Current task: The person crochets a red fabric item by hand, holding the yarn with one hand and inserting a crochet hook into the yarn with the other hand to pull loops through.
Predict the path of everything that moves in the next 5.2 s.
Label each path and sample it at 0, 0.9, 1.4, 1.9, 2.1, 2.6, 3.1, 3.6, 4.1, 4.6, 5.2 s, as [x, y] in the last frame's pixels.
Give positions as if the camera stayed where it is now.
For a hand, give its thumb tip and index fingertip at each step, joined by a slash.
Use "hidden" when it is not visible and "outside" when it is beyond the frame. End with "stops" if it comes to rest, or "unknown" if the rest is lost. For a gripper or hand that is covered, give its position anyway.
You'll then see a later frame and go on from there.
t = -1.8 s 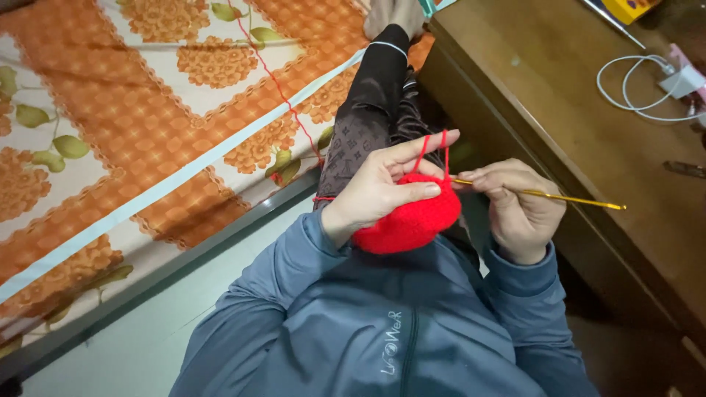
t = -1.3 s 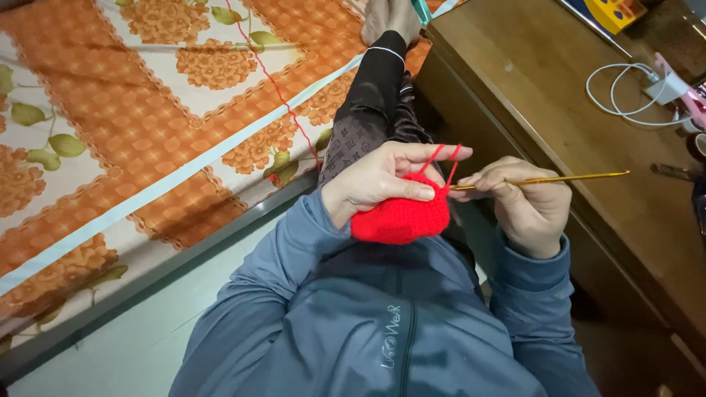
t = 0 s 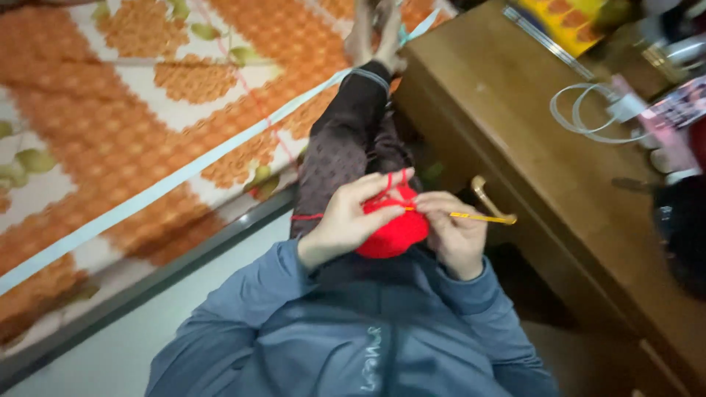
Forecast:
red crocheted piece with yarn: [394, 225] [413, 220] [410, 221] [407, 220] [409, 217] [406, 235] [407, 230] [413, 232] [417, 240] [410, 241] [400, 245]
gold crochet hook: [459, 215] [485, 194] [498, 210] [490, 243] [463, 253] [474, 260] [490, 213] [477, 224] [473, 195] [485, 222] [513, 229]
left hand: [404, 216]/[405, 178] [414, 211]/[412, 164] [412, 211]/[411, 166] [411, 211]/[405, 168] [415, 206]/[398, 165] [420, 202]/[415, 162] [420, 201]/[420, 170] [414, 206]/[419, 193] [412, 209]/[418, 192] [430, 211]/[420, 170] [425, 210]/[429, 166]
right hand: [426, 212]/[421, 212] [469, 195]/[457, 195] [464, 210]/[457, 206] [440, 215]/[441, 215] [419, 215]/[424, 214] [429, 235]/[433, 236] [471, 210]/[465, 205] [443, 205]/[444, 197] [468, 193]/[458, 184] [450, 215]/[450, 204] [463, 213]/[457, 216]

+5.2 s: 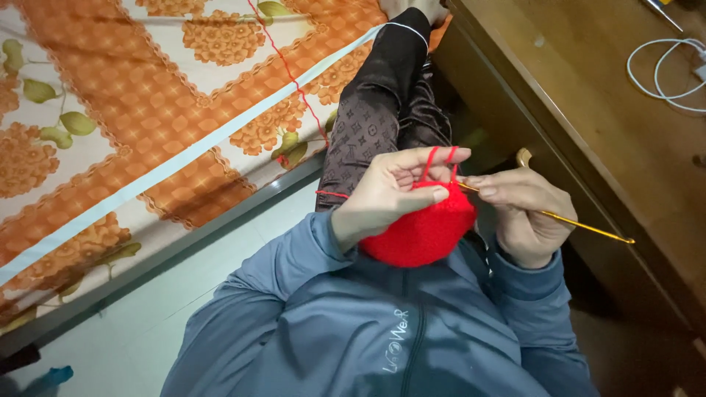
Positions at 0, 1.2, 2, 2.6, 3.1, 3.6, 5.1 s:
red crocheted piece with yarn: [421, 225] [409, 219] [435, 209] [433, 212] stops
gold crochet hook: [544, 213] [546, 208] [515, 179] [511, 175] [527, 180] [542, 187] [525, 240]
left hand: [450, 190]/[457, 143] [435, 191]/[463, 161] [447, 172]/[457, 148] [454, 202]/[458, 142] [446, 186]/[450, 142] [451, 188]/[453, 140] [454, 177]/[455, 139]
right hand: [491, 194]/[483, 197] [487, 197]/[481, 202] [482, 177]/[476, 177] [488, 175]/[479, 174] [499, 181]/[494, 174] [510, 181]/[503, 184] [481, 218]/[477, 215]

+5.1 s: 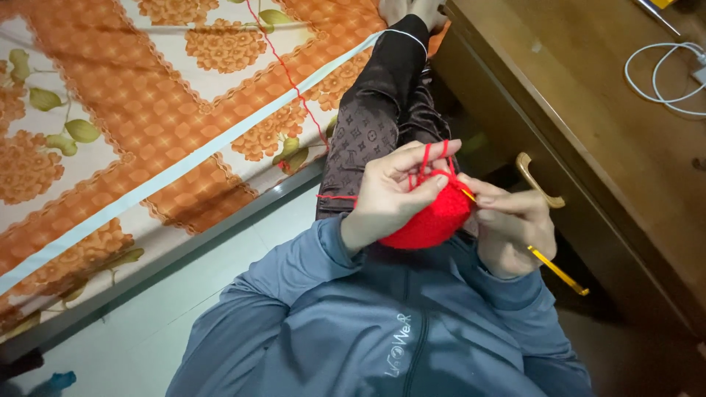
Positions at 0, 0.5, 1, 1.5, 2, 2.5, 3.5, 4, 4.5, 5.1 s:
red crocheted piece with yarn: [428, 214] [429, 215] [433, 215] [436, 220] [432, 214] [427, 219] [427, 220] [414, 220] [434, 206] [432, 214]
gold crochet hook: [524, 241] [514, 198] [506, 191] [512, 195] [512, 208] [513, 213] [543, 221] [548, 216] [524, 191] [524, 183]
left hand: [452, 179]/[453, 141] [454, 182]/[457, 147] [451, 190]/[461, 182] [453, 185]/[450, 147] [460, 186]/[455, 140] [420, 159]/[431, 146] [452, 196]/[461, 131] [438, 205]/[469, 155] [458, 184]/[463, 137] [447, 191]/[453, 144]
right hand: [480, 219]/[476, 217] [491, 193]/[484, 182] [480, 176]/[473, 165] [492, 189]/[486, 179] [481, 193]/[479, 182] [473, 199]/[471, 193] [490, 201]/[486, 204] [500, 199]/[492, 206] [501, 186]/[490, 190] [503, 181]/[499, 175]

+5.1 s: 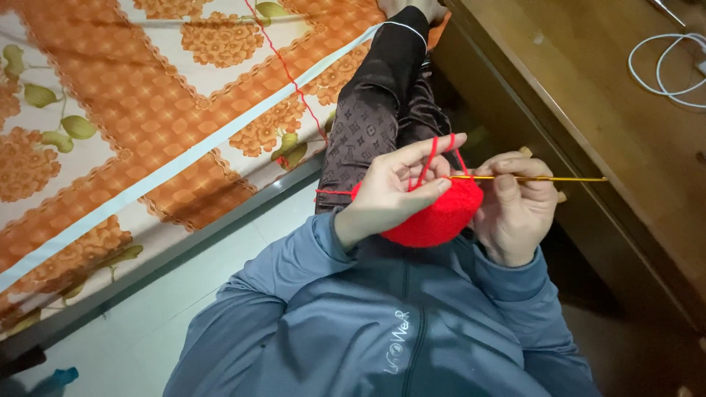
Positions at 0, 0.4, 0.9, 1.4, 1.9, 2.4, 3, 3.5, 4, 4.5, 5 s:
red crocheted piece with yarn: [432, 211] [431, 212] [431, 210] [430, 207] [426, 212] [433, 204] [440, 211] [440, 219] [442, 225] [436, 219] [427, 216]
gold crochet hook: [526, 179] [541, 185] [552, 201] [510, 233] [501, 236] [529, 192] [507, 177] [518, 186] [513, 180] [524, 199] [547, 212]
left hand: [447, 187]/[453, 140] [448, 184]/[452, 136] [448, 184]/[451, 139] [449, 180]/[449, 133] [453, 175]/[453, 132] [459, 175]/[463, 139] [454, 186]/[465, 181] [455, 184]/[459, 164] [435, 187]/[437, 193] [469, 194]/[463, 135] [458, 184]/[463, 129]
right hand: [505, 177]/[500, 171] [511, 180]/[506, 180] [509, 186]/[502, 186] [465, 192]/[467, 197] [456, 205]/[465, 211] [516, 189]/[510, 184] [498, 174]/[490, 155] [510, 183]/[504, 168] [520, 181]/[516, 169] [495, 189]/[489, 183] [506, 195]/[499, 190]

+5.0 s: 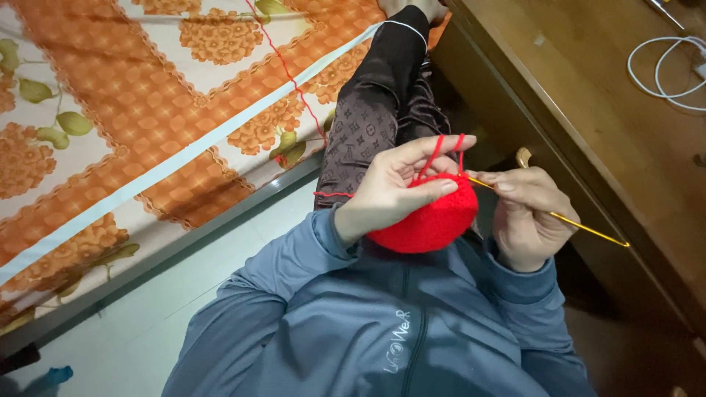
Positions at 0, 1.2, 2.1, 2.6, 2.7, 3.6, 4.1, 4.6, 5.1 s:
gold crochet hook: [547, 212] [526, 193] [539, 180] [553, 190] [553, 191] [553, 195] [504, 230] [500, 235] [541, 197]
left hand: [458, 184]/[464, 129] [467, 176]/[473, 145] [455, 184]/[463, 146] [447, 187]/[463, 150] [447, 189]/[463, 151] [450, 183]/[460, 144] [453, 175]/[456, 135] [455, 175]/[458, 139] [452, 179]/[457, 147]
right hand: [506, 195]/[499, 190] [496, 185]/[489, 184] [519, 178]/[513, 176] [516, 184]/[516, 182] [516, 184]/[515, 181] [499, 187]/[495, 189] [463, 192]/[468, 193] [460, 205]/[463, 207] [521, 193]/[514, 191]

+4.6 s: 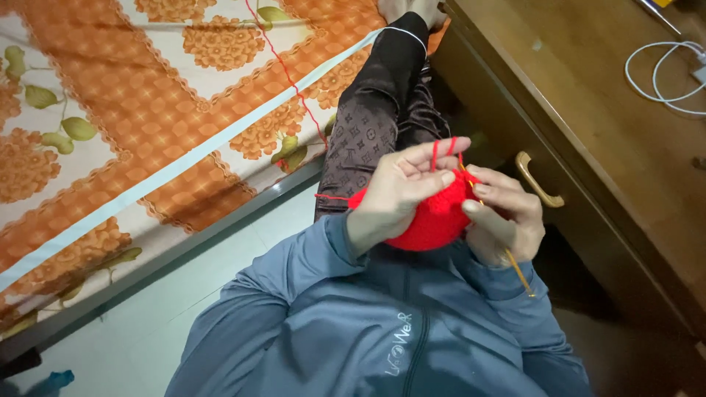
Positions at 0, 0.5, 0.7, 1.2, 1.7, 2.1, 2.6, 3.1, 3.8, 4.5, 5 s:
red crocheted piece with yarn: [427, 213] [431, 212] [433, 210] [441, 214] [439, 216] [441, 218] [435, 203] [436, 211] [429, 214] [425, 209] [436, 208]
gold crochet hook: [500, 236] [541, 198] [523, 194] [516, 200] [526, 196] [525, 198] [514, 178] [516, 187] [542, 216] [543, 184] [532, 188]
left hand: [455, 176]/[458, 140] [451, 180]/[456, 149] [461, 180]/[469, 149] [457, 179]/[462, 149] [445, 181]/[427, 193] [431, 160]/[453, 155] [463, 195]/[461, 191] [467, 188]/[455, 134] [462, 189]/[464, 136] [458, 190]/[470, 151] [463, 191]/[467, 154]
right hand: [460, 206]/[463, 208] [521, 194]/[514, 192] [508, 191]/[502, 181] [485, 189]/[483, 179] [499, 189]/[492, 182] [499, 191]/[493, 184] [502, 169]/[499, 152] [497, 184]/[493, 172] [497, 197]/[494, 194] [525, 181]/[517, 183] [512, 181]/[512, 174]

